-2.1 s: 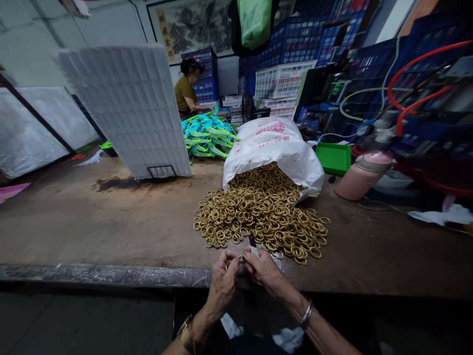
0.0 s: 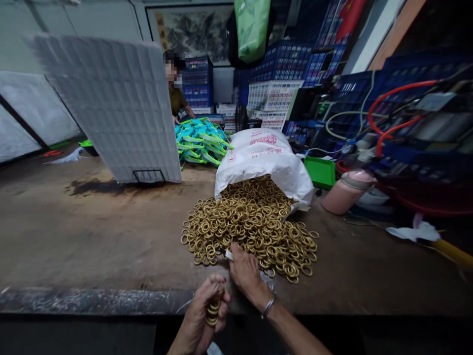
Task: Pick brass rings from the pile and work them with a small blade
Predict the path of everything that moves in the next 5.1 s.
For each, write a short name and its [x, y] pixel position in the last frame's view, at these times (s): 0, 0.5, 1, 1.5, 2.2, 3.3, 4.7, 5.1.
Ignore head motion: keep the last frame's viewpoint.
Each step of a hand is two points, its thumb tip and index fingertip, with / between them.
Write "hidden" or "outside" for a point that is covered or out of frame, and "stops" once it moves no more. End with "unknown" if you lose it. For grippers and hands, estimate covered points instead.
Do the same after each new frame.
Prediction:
small blade with white-wrapped handle: [228, 254] [250, 255] [243, 266] [237, 268] [231, 280] [226, 241] [238, 264] [241, 265]
handful of brass rings: [213, 311] [214, 297] hidden hidden hidden [206, 304] hidden hidden
brass ring: hidden [238, 262] [227, 274] [226, 277] [223, 284] hidden hidden hidden
left hand: [218, 281]/[222, 283] [218, 272]/[220, 277] [224, 272]/[223, 282] [227, 279]/[229, 286] [226, 277]/[224, 286] [209, 277]/[213, 285] [226, 272]/[226, 284] [221, 273]/[223, 282]
right hand: [235, 259]/[231, 253] [236, 253]/[239, 262] [230, 268]/[230, 273] [229, 269]/[229, 280] [237, 286]/[231, 288] [231, 245]/[229, 241] [227, 267]/[231, 281] [231, 267]/[229, 276]

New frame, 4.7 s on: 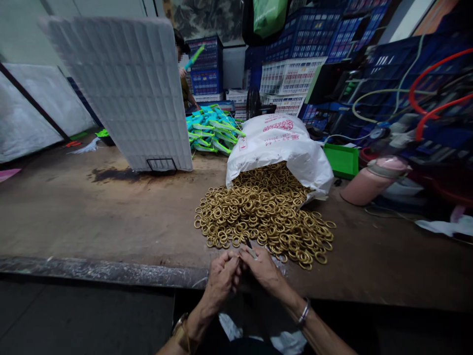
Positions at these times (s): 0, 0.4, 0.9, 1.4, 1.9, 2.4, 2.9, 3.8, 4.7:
small blade with white-wrapped handle: [251, 248] [254, 250] [243, 260] [245, 249] [237, 240] [251, 239] [259, 244] [252, 246] [245, 255]
handful of brass rings: hidden hidden hidden hidden [221, 284] [224, 280] [227, 280] [234, 278] hidden
brass ring: [239, 254] [239, 257] [236, 261] [241, 269] hidden hidden hidden hidden hidden
brass ring: hidden hidden hidden hidden hidden [242, 242] [244, 246] [241, 249] [239, 258]
left hand: [239, 255]/[239, 266] [235, 255]/[236, 264] [236, 256]/[236, 263] [238, 269]/[238, 277] [227, 262]/[228, 262] [230, 256]/[232, 266] [239, 246]/[239, 246] [239, 251]/[239, 258] [239, 253]/[236, 262]
right hand: [240, 251]/[244, 263] [244, 250]/[242, 259] [252, 268]/[240, 263] [252, 256]/[245, 254] [241, 244]/[239, 237] [246, 237]/[247, 242] [248, 241]/[246, 246] [244, 244]/[243, 256] [252, 265]/[242, 259]

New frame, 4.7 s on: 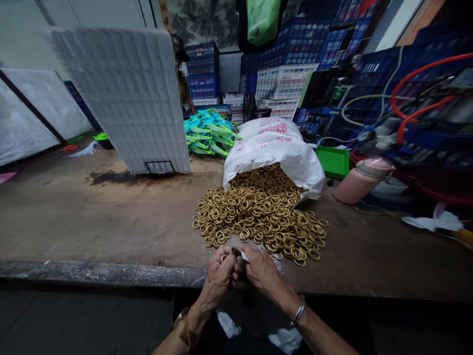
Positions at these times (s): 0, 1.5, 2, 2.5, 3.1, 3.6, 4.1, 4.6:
small blade with white-wrapped handle: [242, 254] [243, 254] [244, 253] [240, 261] [248, 248] [243, 240] [255, 240] [260, 255]
handful of brass rings: hidden hidden [227, 284] [238, 292] [254, 303] hidden hidden hidden
brass ring: [236, 256] [233, 257] [234, 264] [232, 263] [255, 296] hidden hidden hidden
brass ring: hidden hidden hidden hidden hidden hidden [248, 243] [249, 259]
left hand: [236, 251]/[233, 260] [232, 259]/[230, 267] [232, 260]/[231, 267] [231, 257]/[229, 265] [252, 293]/[251, 302] unknown
right hand: [249, 263]/[239, 258] [235, 253]/[236, 262] [235, 253]/[238, 261] [247, 269]/[237, 266] [256, 253]/[250, 251] [251, 244]/[246, 238] [252, 239]/[250, 246] [251, 254]/[250, 259]

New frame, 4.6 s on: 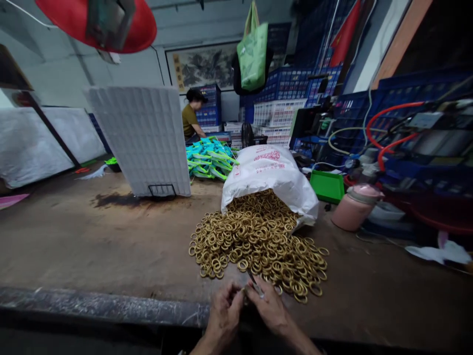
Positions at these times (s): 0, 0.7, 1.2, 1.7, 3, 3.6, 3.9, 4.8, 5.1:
small blade with white-wrapped handle: [256, 286] [253, 286] [256, 285] [259, 281] [244, 292] [232, 255] [238, 257] [252, 282] [249, 283]
brass ring: [244, 290] [239, 295] [241, 294] [245, 292] [237, 295] [218, 302] [218, 303] hidden hidden
left hand: [244, 288]/[244, 293] [242, 296]/[241, 304] [243, 297]/[241, 308] [241, 295]/[242, 304] [238, 298]/[238, 312] [216, 295]/[221, 293] [219, 285]/[221, 293] [231, 287]/[233, 299] [229, 288]/[233, 301]
right hand: [246, 284]/[246, 290] [241, 287]/[244, 297] [243, 291]/[246, 293] [250, 285]/[250, 293] [253, 303]/[246, 301] [240, 260]/[235, 251] [242, 262]/[236, 258] [240, 286]/[240, 288] [238, 285]/[238, 290]

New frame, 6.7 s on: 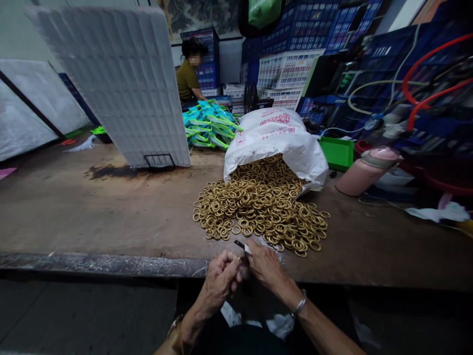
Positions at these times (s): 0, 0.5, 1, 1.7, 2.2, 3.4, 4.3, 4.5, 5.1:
small blade with white-wrapped handle: [245, 248] [245, 231] [258, 234] [254, 237] [251, 242] [242, 253] [248, 234] [249, 234] [253, 245]
brass ring: hidden hidden [244, 237] [237, 247] [239, 250] [235, 255] hidden hidden hidden
left hand: [240, 258]/[239, 266] [226, 251]/[230, 254] [236, 241]/[236, 244] [241, 251]/[244, 244] [241, 249]/[240, 254] [235, 248]/[235, 258] [227, 250]/[231, 252] [225, 252]/[228, 259] [232, 245]/[233, 249]
right hand: [253, 255]/[245, 252] [252, 235]/[250, 229] [247, 236]/[248, 237] [242, 244]/[245, 245] [241, 244]/[243, 250] [252, 263]/[241, 259] [252, 237]/[253, 235] [254, 237]/[252, 234] [244, 243]/[244, 247]

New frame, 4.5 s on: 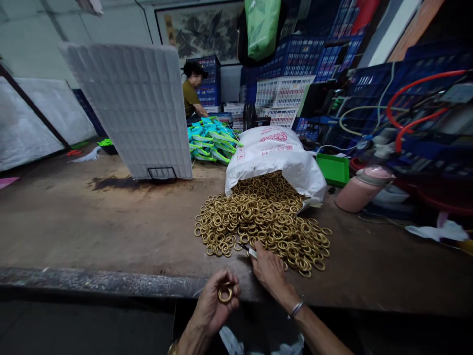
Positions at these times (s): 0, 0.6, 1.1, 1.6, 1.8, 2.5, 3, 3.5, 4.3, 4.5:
small blade with white-wrapped handle: [251, 251] [255, 263] [252, 258] [252, 258] [247, 269] [240, 273] [239, 250] [237, 249] [251, 254] [254, 253]
brass ring: hidden [242, 265] [242, 270] [242, 270] [239, 271] [233, 273] hidden hidden hidden hidden
left hand: [228, 270]/[231, 279] [234, 263]/[235, 267] [245, 270]/[244, 280] [241, 268]/[239, 281] [239, 267]/[237, 276] [237, 267]/[235, 277] [233, 273]/[239, 284] [230, 269]/[230, 274] [243, 272]/[245, 264] [240, 266]/[244, 269]
right hand: [256, 254]/[254, 251] [246, 261]/[247, 265] [243, 261]/[243, 266] [245, 259]/[245, 266] [250, 274]/[246, 276] [251, 280]/[241, 275] [246, 255]/[240, 247] [243, 255]/[241, 245] [244, 267]/[244, 264] [243, 259]/[243, 265]

